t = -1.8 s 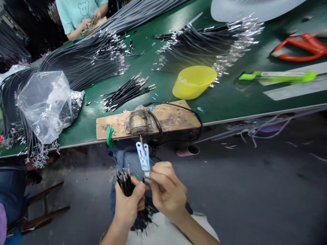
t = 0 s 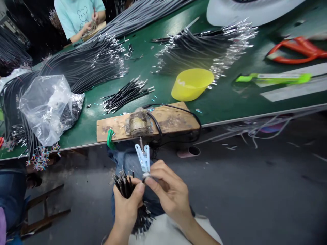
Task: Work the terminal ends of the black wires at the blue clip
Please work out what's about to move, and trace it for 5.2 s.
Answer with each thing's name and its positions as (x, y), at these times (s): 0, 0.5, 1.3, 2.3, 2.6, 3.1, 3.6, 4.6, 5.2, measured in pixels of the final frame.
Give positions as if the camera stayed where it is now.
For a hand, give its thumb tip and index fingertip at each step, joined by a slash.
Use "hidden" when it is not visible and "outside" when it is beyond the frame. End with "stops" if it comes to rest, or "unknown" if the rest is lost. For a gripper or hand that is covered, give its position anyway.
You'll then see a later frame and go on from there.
bundle of short black wires: (132, 201) (133, 200) (132, 193) (126, 191) (128, 187) (130, 196) (131, 196) (133, 194) (135, 195)
left hand: (141, 183)/(139, 185) (143, 183)/(143, 192) (150, 184)/(148, 187) (133, 173)/(134, 171) (123, 169)/(128, 168) (143, 184)/(141, 194) (142, 180)/(137, 183) (145, 180)/(144, 182) (142, 178)/(144, 187)
right hand: (146, 174)/(147, 184) (148, 177)/(146, 179) (152, 173)/(149, 176) (145, 175)/(135, 174) (134, 194)/(124, 198) (137, 175)/(135, 178) (140, 172)/(142, 182) (145, 169)/(152, 183) (149, 170)/(144, 173)

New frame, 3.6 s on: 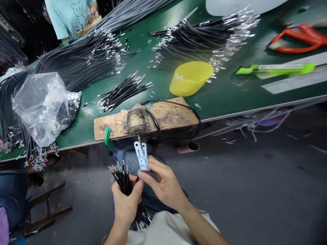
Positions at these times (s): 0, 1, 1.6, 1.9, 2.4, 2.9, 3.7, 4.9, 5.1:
bundle of short black wires: (130, 195) (132, 192) (134, 193) (136, 194) (126, 188) (128, 190) (132, 195) (128, 190) (124, 192)
left hand: (141, 178)/(137, 181) (144, 178)/(143, 180) (141, 176)/(143, 185) (145, 178)/(141, 186) (144, 182)/(142, 183) unknown
right hand: (138, 170)/(141, 180) (143, 167)/(151, 181) (147, 168)/(143, 171) (146, 169)/(146, 178) (144, 153)/(147, 163) (146, 138)/(133, 149) (142, 171)/(142, 181) (147, 171)/(139, 173) (146, 144)/(144, 156)

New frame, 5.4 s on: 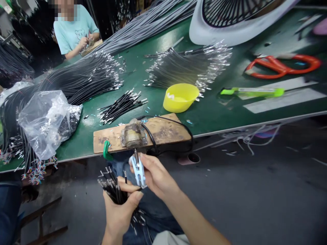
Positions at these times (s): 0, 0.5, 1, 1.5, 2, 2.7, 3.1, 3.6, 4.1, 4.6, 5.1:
bundle of short black wires: (123, 201) (125, 207) (128, 216) (132, 219) (129, 210) (127, 212) (126, 210) (131, 213) (128, 202) (123, 195) (125, 204)
left hand: (140, 190)/(139, 191) (139, 194)/(143, 196) (137, 200)/(134, 203) (137, 198)/(140, 207) (143, 200)/(146, 207) (139, 198)/(137, 206) (142, 196)/(137, 208) (134, 192)/(137, 201) (146, 196)/(143, 199) (141, 187)/(138, 189) (130, 184)/(131, 180)
right hand: (138, 154)/(133, 165) (151, 177)/(152, 183) (139, 193)/(140, 200) (144, 193)/(142, 192) (149, 198)/(145, 201) (142, 194)/(146, 184) (143, 189)/(142, 185) (141, 190)/(139, 194) (147, 186)/(146, 190) (140, 156)/(132, 168) (142, 180)/(138, 178)

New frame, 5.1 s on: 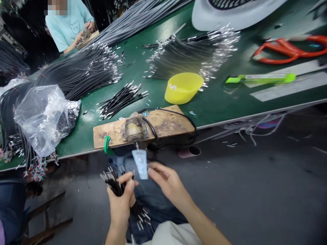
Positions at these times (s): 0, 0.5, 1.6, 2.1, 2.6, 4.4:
bundle of short black wires: (127, 199) (129, 201) (140, 208) (127, 215) (132, 207) (127, 196)
left hand: (132, 179)/(132, 174) (125, 179)/(134, 186) (152, 208)/(154, 201) (134, 200)/(135, 195) (145, 192)/(139, 194) (137, 183)/(137, 187)
right hand: (143, 174)/(140, 173) (135, 198)/(128, 203) (229, 69)/(211, 58) (84, 160)/(78, 160) (140, 178)/(145, 190) (138, 151)/(131, 161)

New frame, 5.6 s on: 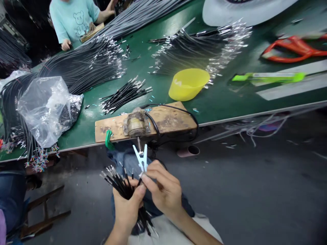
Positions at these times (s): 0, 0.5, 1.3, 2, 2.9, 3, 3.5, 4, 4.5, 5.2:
bundle of short black wires: (131, 199) (132, 201) (126, 193) (131, 198) (125, 189) (125, 187) (127, 194) (133, 200) (131, 200) (129, 194)
left hand: (141, 184)/(139, 188) (140, 184)/(144, 194) (139, 179)/(142, 182) (139, 179)/(137, 187) (140, 183)/(137, 182) (140, 178)/(137, 179) (142, 181)/(140, 184) (142, 184)/(140, 188) (137, 183)/(140, 194) (145, 184)/(144, 185)
right hand: (145, 173)/(142, 183) (141, 178)/(141, 181) (149, 168)/(151, 175) (148, 177)/(146, 180) (147, 143)/(132, 150) (145, 142)/(132, 151) (154, 155)/(147, 158) (141, 173)/(145, 184) (146, 175)/(139, 175) (146, 176)/(140, 179)

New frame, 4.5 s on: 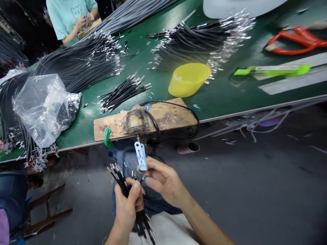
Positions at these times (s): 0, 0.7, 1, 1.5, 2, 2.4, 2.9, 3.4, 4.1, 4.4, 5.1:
bundle of short black wires: (131, 199) (128, 193) (125, 193) (127, 190) (128, 196) (129, 199) (129, 196) (131, 195) (126, 186) (126, 193) (123, 195)
left hand: (136, 182)/(139, 193) (145, 183)/(143, 184) (140, 182)/(138, 183) (142, 176)/(141, 178) (141, 184)/(140, 187) (139, 184)/(139, 191) (137, 178)/(135, 182) (138, 180)/(138, 188) (140, 173)/(141, 176) (139, 181)/(139, 183) (138, 183)/(139, 184)
right hand: (145, 174)/(139, 174) (145, 175)/(139, 177) (139, 146)/(141, 157) (152, 140)/(139, 154) (146, 176)/(145, 185) (148, 173)/(145, 179) (147, 173)/(146, 178) (144, 177)/(142, 179) (145, 139)/(133, 153) (152, 155)/(147, 161) (147, 144)/(132, 154)

